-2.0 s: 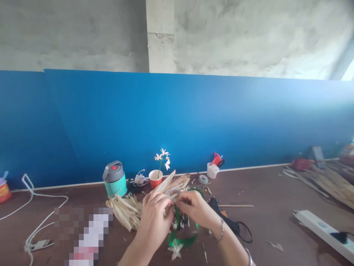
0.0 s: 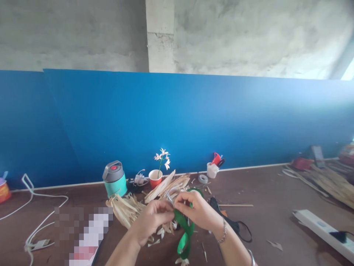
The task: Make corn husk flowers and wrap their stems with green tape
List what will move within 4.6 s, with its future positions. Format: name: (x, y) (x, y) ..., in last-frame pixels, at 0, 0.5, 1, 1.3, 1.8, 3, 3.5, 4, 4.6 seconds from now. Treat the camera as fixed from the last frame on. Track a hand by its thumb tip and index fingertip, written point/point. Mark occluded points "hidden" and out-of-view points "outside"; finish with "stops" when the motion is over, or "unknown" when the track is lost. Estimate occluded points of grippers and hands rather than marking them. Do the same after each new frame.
green tape strip: (185, 233) (190, 235) (188, 234) (186, 234) (187, 235) (191, 236) (190, 239) (191, 238) (189, 244)
left hand: (176, 215)/(176, 216) (167, 203)/(171, 207) (166, 202)/(170, 207) (168, 206)/(172, 210) (179, 216)/(174, 217) (174, 205)/(173, 208) (173, 209)/(177, 209) (176, 207)/(178, 210) (169, 214)/(171, 219)
right hand: (176, 204)/(174, 211) (175, 208)/(177, 214) (176, 208)/(178, 215) (173, 200)/(171, 197) (174, 209)/(175, 213) (179, 207)/(176, 210) (180, 211)/(173, 214) (182, 210)/(176, 213) (178, 214)/(173, 216)

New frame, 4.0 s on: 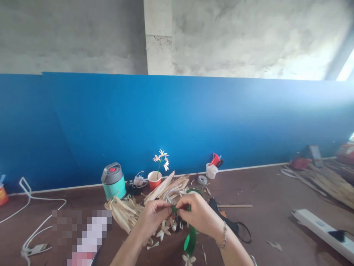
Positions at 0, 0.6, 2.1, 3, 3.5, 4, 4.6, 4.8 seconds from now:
green tape strip: (190, 239) (188, 245) (192, 241) (192, 234) (186, 235) (177, 242) (173, 244) (165, 232)
black-handled scissors: hidden hidden hidden (179, 220) (177, 215) (185, 207) (177, 198) (172, 231)
small corn husk flower: hidden hidden hidden hidden hidden (161, 229) (158, 231) (153, 229)
left hand: (175, 208)/(177, 211) (168, 216)/(170, 221) (174, 217)/(173, 218) (173, 210)/(172, 209) (167, 209)/(167, 208) (158, 216)/(156, 215) (152, 221)/(149, 227) (151, 219)/(148, 224)
right hand: (181, 211)/(175, 214) (177, 216)/(172, 218) (180, 218)/(176, 220) (179, 201)/(177, 210) (178, 221)/(173, 206) (182, 210)/(178, 207) (174, 205)/(174, 193) (165, 236)/(163, 225)

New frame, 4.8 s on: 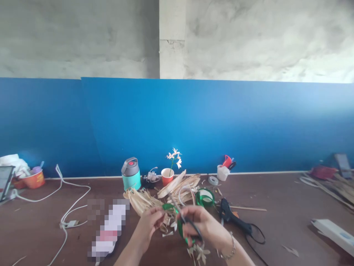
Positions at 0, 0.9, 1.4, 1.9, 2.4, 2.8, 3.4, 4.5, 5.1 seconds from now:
green tape strip: (179, 224) (175, 214) (175, 211) (174, 209) stops
black-handled scissors: (187, 222) (186, 232) (185, 235) (182, 235) (181, 235) (181, 235) (181, 235) (179, 231) (178, 230)
right hand: (181, 225)/(177, 216) (186, 245)/(180, 234) (181, 243)/(175, 232) (175, 239)/(173, 231) (173, 236)/(174, 230) (174, 235)/(174, 228) (174, 237)/(173, 228) (171, 238)/(172, 228) (168, 238)/(172, 229)

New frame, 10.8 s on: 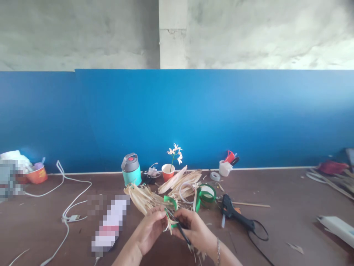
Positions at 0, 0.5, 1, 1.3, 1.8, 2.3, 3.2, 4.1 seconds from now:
green tape strip: (173, 204) (179, 225) (179, 225) (179, 225) (182, 242) (181, 241) (184, 246) (185, 244)
black-handled scissors: (180, 230) (196, 199) (195, 208) (192, 212) (193, 214) stops
small corn husk flower: (169, 224) (164, 215) (167, 216) (169, 215) (184, 213) (187, 204) (186, 206) hidden
left hand: (167, 213)/(166, 216) (164, 207)/(164, 203) (164, 205)/(164, 209) (166, 205)/(166, 209) (173, 212)/(177, 214) (178, 213)/(177, 225) (184, 218)/(181, 224) (163, 203)/(164, 207)
right hand: (169, 237)/(174, 225) (198, 205)/(199, 202) (199, 217)/(198, 204) (194, 205)/(191, 204) (179, 214)/(179, 223) (179, 211)/(177, 210) (177, 212)/(184, 221) (192, 196)/(191, 197)

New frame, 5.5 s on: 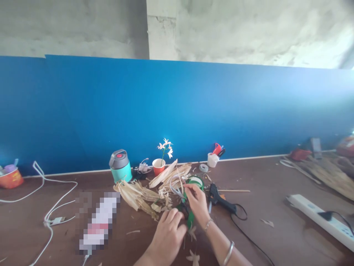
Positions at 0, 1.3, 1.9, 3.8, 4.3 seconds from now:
star-shaped corn husk flower: (193, 258) (187, 253) (169, 208) (167, 197) hidden
left hand: (185, 228)/(187, 230) (145, 189)/(147, 190) (146, 190)/(150, 197) unknown
right hand: (186, 187)/(184, 188) (187, 255)/(179, 253) (181, 210)/(177, 212) (169, 195)/(167, 195) (185, 182)/(182, 182)

